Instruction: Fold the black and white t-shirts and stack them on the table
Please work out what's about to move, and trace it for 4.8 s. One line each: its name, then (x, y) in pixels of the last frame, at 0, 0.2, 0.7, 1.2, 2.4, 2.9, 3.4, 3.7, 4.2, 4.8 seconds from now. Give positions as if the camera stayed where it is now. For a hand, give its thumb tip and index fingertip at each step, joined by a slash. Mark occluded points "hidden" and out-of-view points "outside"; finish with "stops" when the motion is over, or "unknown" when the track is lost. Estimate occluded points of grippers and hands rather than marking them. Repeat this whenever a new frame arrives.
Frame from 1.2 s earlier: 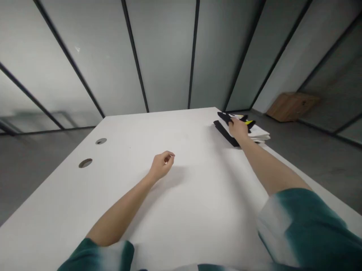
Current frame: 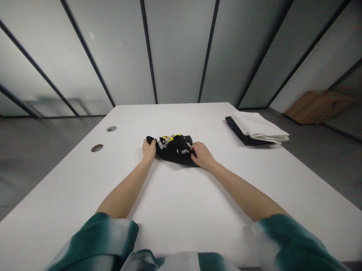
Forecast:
black t-shirt with yellow and white print: (174, 149) (182, 155) (177, 151) (178, 149) (175, 156) (145, 150) (121, 145) (109, 142) (91, 162) (91, 162)
left hand: (154, 139)/(152, 140) (175, 150)/(173, 147) (144, 137)/(141, 135) (175, 162)/(173, 151) (167, 143)/(166, 137) unknown
right hand: (191, 154)/(188, 149) (188, 160)/(186, 150) (223, 137)/(223, 134) (192, 157)/(192, 148) (205, 124)/(194, 128) (213, 140)/(211, 143) (210, 143)/(209, 146) (210, 144)/(209, 147) (210, 144)/(208, 147) (240, 136)/(238, 130)

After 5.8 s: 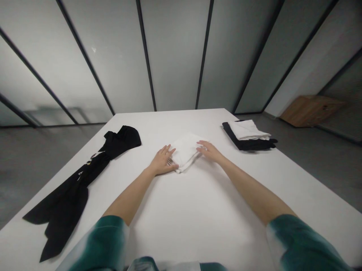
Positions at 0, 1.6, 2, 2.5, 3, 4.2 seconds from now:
white t-shirt: (184, 151) (184, 152) (184, 157) (185, 160) (192, 150) (182, 157)
left hand: (176, 166)/(174, 150) (137, 144)/(137, 145) (178, 172)/(177, 161) (154, 142)/(151, 151) (167, 150)/(166, 155) (152, 149)/(152, 149)

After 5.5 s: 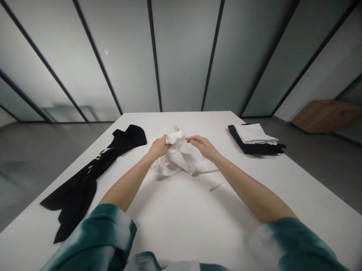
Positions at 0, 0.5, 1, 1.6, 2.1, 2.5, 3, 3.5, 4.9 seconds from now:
white t-shirt: (181, 157) hidden hidden (118, 161) (118, 162) (112, 163) stops
white t-shirt: (253, 134) (253, 134) (253, 134) (253, 134) (253, 134) (253, 134) (252, 131) (169, 144) (186, 158)
right hand: (190, 141)/(187, 142) (214, 150)/(212, 152) (212, 153)/(210, 156) (211, 154)/(209, 156) (211, 154)/(209, 156) (223, 147)/(220, 145) (245, 136)/(247, 138) (199, 150)/(198, 152) (198, 157)/(201, 161)

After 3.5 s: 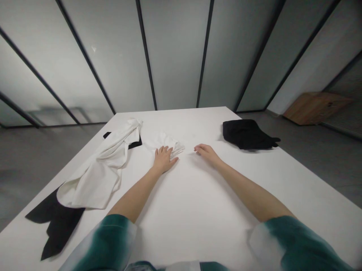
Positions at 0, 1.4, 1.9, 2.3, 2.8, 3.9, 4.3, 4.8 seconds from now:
white t-shirt: (164, 144) (182, 157) (181, 146) (181, 148) (181, 149) (123, 156) (105, 158) (106, 164)
left hand: (176, 158)/(173, 149) (176, 158)/(171, 157) (165, 149)/(167, 152) (169, 153)/(163, 150) (181, 158)/(183, 152) unknown
right hand: (196, 148)/(194, 150) (195, 156)/(198, 159) (194, 157)/(192, 155) (199, 150)/(201, 149) (184, 160)/(181, 161) (200, 151)/(202, 156) (199, 152)/(201, 156) (203, 150)/(201, 150)

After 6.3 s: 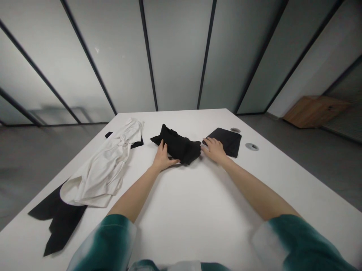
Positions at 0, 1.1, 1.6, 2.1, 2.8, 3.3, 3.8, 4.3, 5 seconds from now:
black t-shirt with pink print: (178, 146) (177, 147) (174, 149) (172, 150) (174, 151) (176, 152) (177, 137) (182, 142) (185, 142)
plain black folded t-shirt: (225, 141) (246, 138) stops
left hand: (179, 160)/(167, 139) (167, 151)/(168, 147) (170, 151)/(166, 145) (144, 146)/(139, 141) (168, 149)/(166, 144) (162, 146)/(159, 148) (136, 118)/(134, 121) (185, 152)/(183, 131) (195, 150)/(190, 132)
right hand: (202, 147)/(202, 142) (182, 159)/(184, 142) (181, 162)/(179, 152) (182, 159)/(181, 153) (187, 151)/(184, 152) (190, 149)/(188, 151) (214, 117)/(211, 111) (202, 124)/(199, 124) (213, 130)/(210, 131)

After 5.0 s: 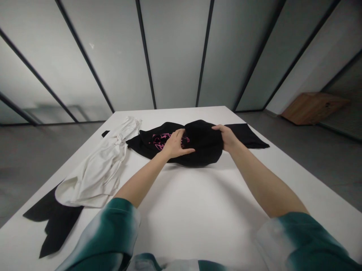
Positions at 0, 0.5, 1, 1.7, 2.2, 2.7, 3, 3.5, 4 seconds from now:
black t-shirt with pink print: (182, 142) (175, 144) (180, 144) (160, 128) (130, 149) (106, 166) (98, 163) (102, 167) (102, 167)
plain black folded t-shirt: (246, 135) (246, 135) (246, 135) (246, 135) (246, 135) (246, 135) (246, 135) (246, 135) (219, 139)
left hand: (193, 149)/(188, 130) (187, 138)/(186, 139) (191, 145)/(184, 131) (142, 117)/(138, 112) unknown
right hand: (211, 128)/(208, 130) (192, 147)/(187, 144) (193, 133)/(192, 129) (203, 132)/(201, 131) (205, 146)/(203, 148) (204, 147)/(202, 149) (204, 147)/(202, 149) (228, 143)/(232, 138) (202, 152)/(202, 148)

